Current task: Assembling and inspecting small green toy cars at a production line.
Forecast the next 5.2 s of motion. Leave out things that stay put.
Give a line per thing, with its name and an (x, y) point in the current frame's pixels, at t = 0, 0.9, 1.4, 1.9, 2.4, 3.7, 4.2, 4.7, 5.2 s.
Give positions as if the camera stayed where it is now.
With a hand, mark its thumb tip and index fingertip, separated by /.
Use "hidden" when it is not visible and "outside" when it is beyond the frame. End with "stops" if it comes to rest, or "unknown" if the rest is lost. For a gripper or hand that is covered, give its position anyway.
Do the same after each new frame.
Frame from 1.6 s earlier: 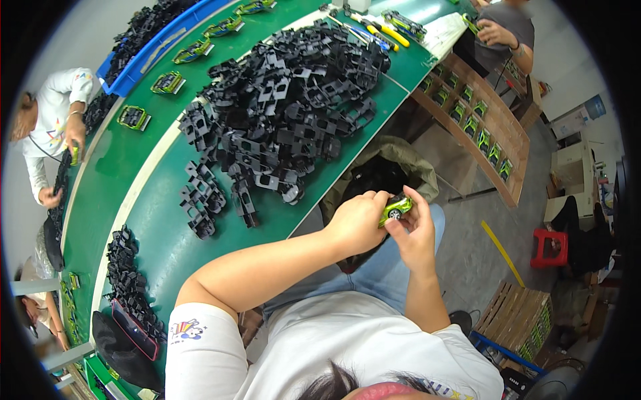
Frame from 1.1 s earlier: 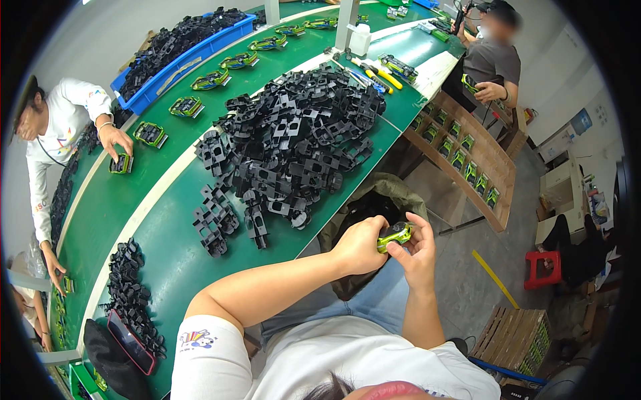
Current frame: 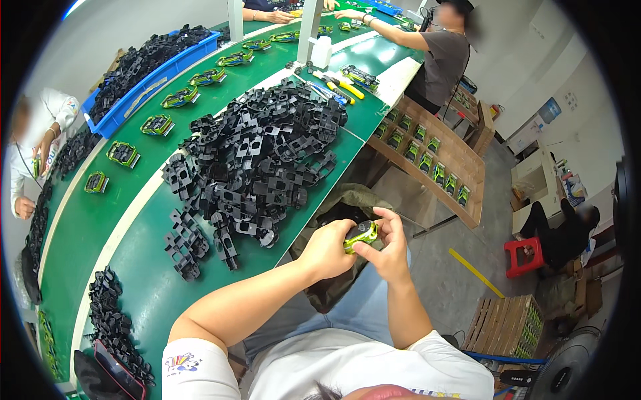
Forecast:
green toy car: (361, 236) (361, 233) (363, 234) (365, 239) (368, 242) (370, 231) (366, 228) (369, 226) (346, 213)
left hand: (351, 250)/(349, 229) (354, 247)/(353, 226) (358, 248)/(355, 223) (356, 252)/(356, 231) (356, 254)/(356, 237) (357, 246)/(356, 229) (355, 243)/(353, 222) (360, 240)/(358, 219) (346, 231)/(345, 217)
right hand: (352, 246)/(373, 210) (352, 245)/(370, 209) (352, 246)/(381, 206) (350, 254)/(378, 214) (356, 253)/(378, 220) (360, 241)/(386, 214) (355, 239)/(382, 212) (360, 237)/(388, 209) (355, 250)/(380, 210)

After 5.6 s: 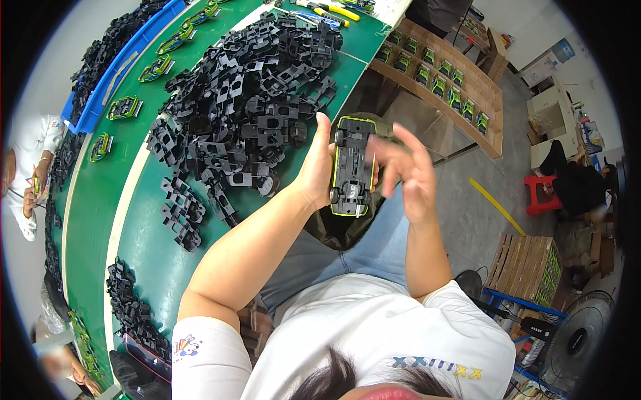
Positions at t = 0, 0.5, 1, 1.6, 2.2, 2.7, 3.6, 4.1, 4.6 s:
green toy car: (353, 166) (349, 161) (349, 150) (362, 150) (350, 160) (353, 155) (354, 146) (350, 148) (350, 149)
left hand: (310, 111)/(374, 146) (301, 111)/(369, 141) (311, 101)/(363, 131) (381, 168)/(363, 148) (369, 161)/(351, 149) (370, 153)/(357, 143) (371, 161)/(358, 145) (362, 160)/(351, 150) (372, 157)/(353, 150)
right hand: (426, 188)/(401, 132) (428, 220)/(388, 160) (383, 203)/(399, 167) (349, 192)/(374, 154) (376, 331)/(353, 298) (347, 203)/(370, 159) (348, 192)/(370, 157) (342, 193)/(363, 157) (347, 194)/(371, 151)

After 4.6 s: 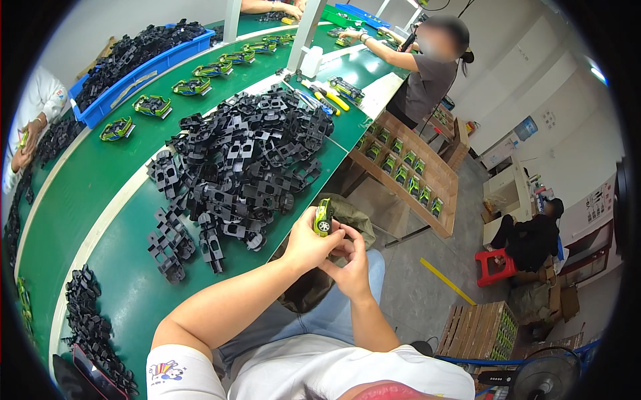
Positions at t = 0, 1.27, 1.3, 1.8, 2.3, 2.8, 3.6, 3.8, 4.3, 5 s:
green toy car: (324, 222) (321, 217) (321, 217) (319, 214) (334, 226) (339, 233) (331, 223) (332, 221) (329, 225) (322, 226)
left hand: (342, 230)/(326, 223) (331, 225)/(325, 218) (331, 225)/(324, 218) (330, 219)/(322, 214) (338, 236)/(334, 223) (343, 244)/(339, 230) (341, 233)/(336, 223) (343, 231)/(336, 221) (341, 233)/(333, 224) (329, 229)/(330, 214)
right hand: (315, 259)/(340, 226) (315, 257)/(338, 230) (316, 257)/(339, 229) (313, 253)/(339, 226) (320, 265)/(345, 232) (316, 270)/(325, 251) (324, 257)/(332, 242) (323, 258)/(332, 240) (323, 257)/(334, 243) (312, 255)/(324, 239)

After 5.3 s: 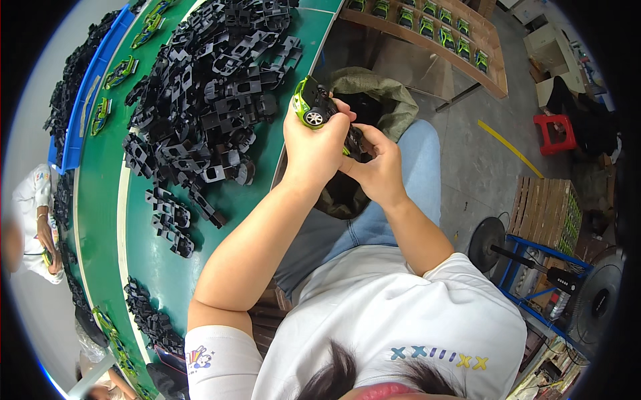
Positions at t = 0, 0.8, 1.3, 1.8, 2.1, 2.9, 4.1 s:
green toy car: (329, 118) (323, 122) (328, 136) (327, 138) (328, 132) (336, 129) (349, 135)
left hand: (340, 117)/(334, 95) (336, 114)/(329, 96) (305, 85)/(346, 95) (305, 86)/(346, 97) (323, 102)/(346, 91) (353, 116)/(352, 98) (376, 149)/(368, 136)
right hand: (327, 159)/(341, 129) (336, 167)/(347, 133) (472, 193)/(394, 150) (424, 181)/(399, 134) (367, 165)/(385, 137) (378, 149)/(398, 123) (366, 163)/(363, 163)

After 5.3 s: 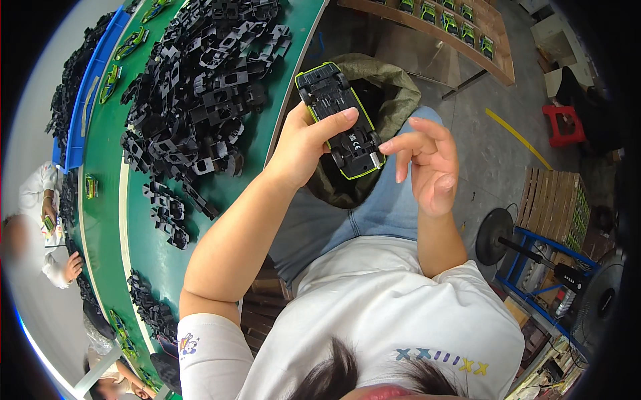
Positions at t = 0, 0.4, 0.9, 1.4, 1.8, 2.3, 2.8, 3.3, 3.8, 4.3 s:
green toy car: (340, 120) (340, 113) (352, 115) outside outside outside stops
left hand: (348, 111)/(350, 109) (360, 117)/(354, 94) (366, 123)/(340, 90) (371, 181)/(370, 150) (357, 188)/(350, 156) (361, 186)/(350, 160) (357, 181)/(349, 157) (378, 201)/(377, 175) (348, 253)/(334, 239) (184, 264)/(181, 258)
right hand: (446, 185)/(406, 118) (383, 145)/(406, 120) (345, 152)/(378, 98) outside outside outside (210, 376)/(180, 355) outside outside (183, 159)/(169, 122)

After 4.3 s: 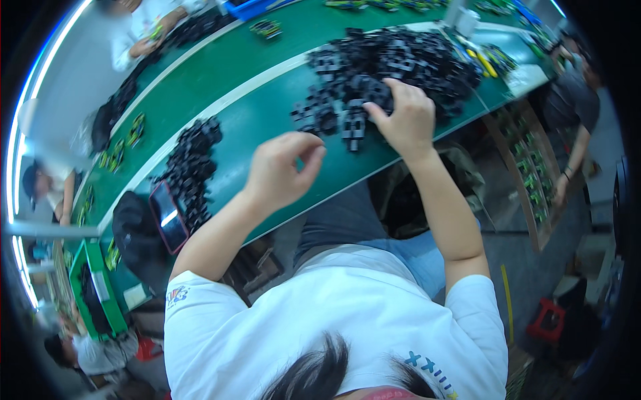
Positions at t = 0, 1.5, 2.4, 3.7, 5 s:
black plastic car interior frame: hidden (227, 134) (233, 135) (254, 157) (260, 162)
small black plastic seat piece: hidden (260, 162) (266, 149) (263, 149) (265, 158)
left hand: (318, 150)/(319, 144) (212, 138)/(213, 133) (229, 147)/(232, 140) (250, 160)/(250, 150) (251, 163)/(254, 153)
right hand: (370, 105)/(389, 82) (269, 165)/(263, 150) (271, 153)/(275, 136) (265, 158)/(267, 143) (268, 166)/(274, 142)

